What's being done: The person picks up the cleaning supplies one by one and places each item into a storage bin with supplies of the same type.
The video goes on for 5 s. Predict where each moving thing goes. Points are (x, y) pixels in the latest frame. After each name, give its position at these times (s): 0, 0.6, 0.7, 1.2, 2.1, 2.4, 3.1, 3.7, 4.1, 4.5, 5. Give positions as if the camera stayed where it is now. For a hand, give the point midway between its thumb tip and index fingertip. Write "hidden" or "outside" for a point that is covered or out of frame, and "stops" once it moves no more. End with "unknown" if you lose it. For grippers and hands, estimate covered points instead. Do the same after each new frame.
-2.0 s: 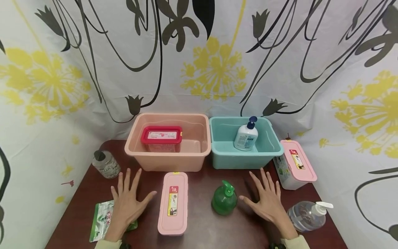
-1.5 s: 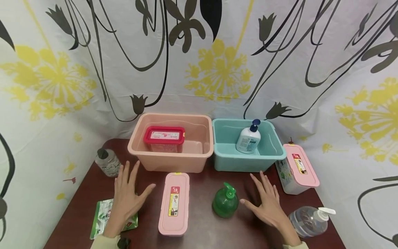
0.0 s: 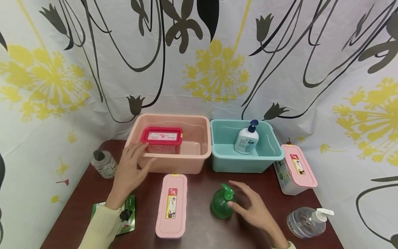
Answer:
green pump soap bottle: (223, 203) (223, 203) (223, 203) (222, 203) (222, 203) (222, 202) (223, 197) (227, 186) (231, 179) (234, 173) (238, 168)
right hand: (233, 192) (230, 196) (230, 197) (230, 197) (230, 195) (229, 194) (230, 188) (234, 176) (239, 169) (242, 163) (248, 157)

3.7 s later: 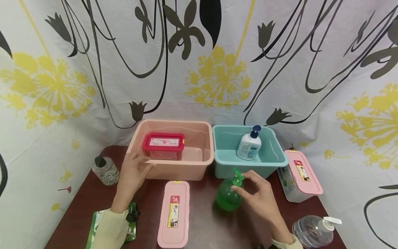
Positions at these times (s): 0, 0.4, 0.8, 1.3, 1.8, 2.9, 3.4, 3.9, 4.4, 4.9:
green pump soap bottle: (231, 193) (235, 185) (238, 179) (242, 174) (248, 168) (260, 158) (263, 153) (266, 149) (269, 148) (270, 146)
right hand: (238, 182) (243, 175) (246, 168) (252, 163) (259, 156) (271, 145) (276, 141) (279, 136) (282, 134) (282, 131)

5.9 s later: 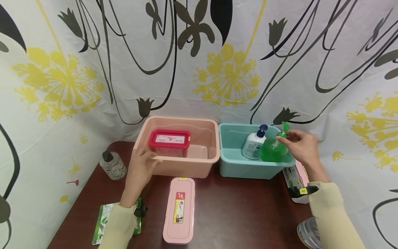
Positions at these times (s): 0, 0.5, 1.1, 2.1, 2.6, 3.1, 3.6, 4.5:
green pump soap bottle: (274, 149) (274, 151) (268, 156) stops
right hand: (285, 137) (284, 140) (282, 143) (279, 147) (280, 151) (280, 157) (279, 163) (292, 172)

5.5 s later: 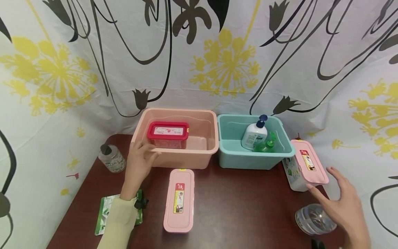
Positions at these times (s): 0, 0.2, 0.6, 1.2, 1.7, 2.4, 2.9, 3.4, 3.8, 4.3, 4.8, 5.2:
clear bottle with white pump: (315, 219) (315, 219) (315, 219) (315, 219) (317, 218) (315, 216) (316, 210) (313, 202) (313, 196) (307, 191) (297, 184) (293, 179)
right hand: (324, 177) (327, 179) (329, 189) (318, 203) (314, 210) (315, 210) (314, 202) (315, 195) (314, 188) (304, 181) (296, 178) (293, 172)

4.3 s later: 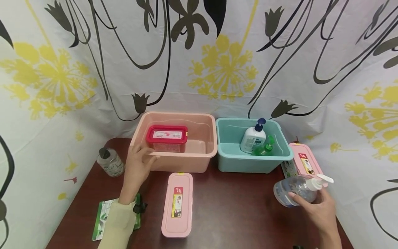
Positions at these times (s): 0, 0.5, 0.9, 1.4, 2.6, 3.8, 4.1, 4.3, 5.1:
clear bottle with white pump: (297, 191) (290, 186) (286, 180) (283, 174) (276, 158) (269, 144) (267, 141) (267, 140) (262, 139)
right hand: (303, 184) (294, 181) (291, 175) (288, 169) (281, 153) (272, 138) (270, 136) (269, 134) (265, 132)

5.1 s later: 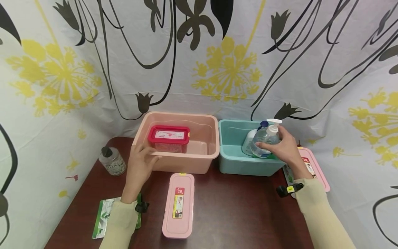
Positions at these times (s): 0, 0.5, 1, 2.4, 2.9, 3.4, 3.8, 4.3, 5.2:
clear bottle with white pump: (265, 141) (261, 141) (257, 141) (245, 150) stops
right hand: (268, 135) (267, 134) (262, 134) (257, 135) (259, 140) (265, 142) (273, 142) (283, 142) (298, 152)

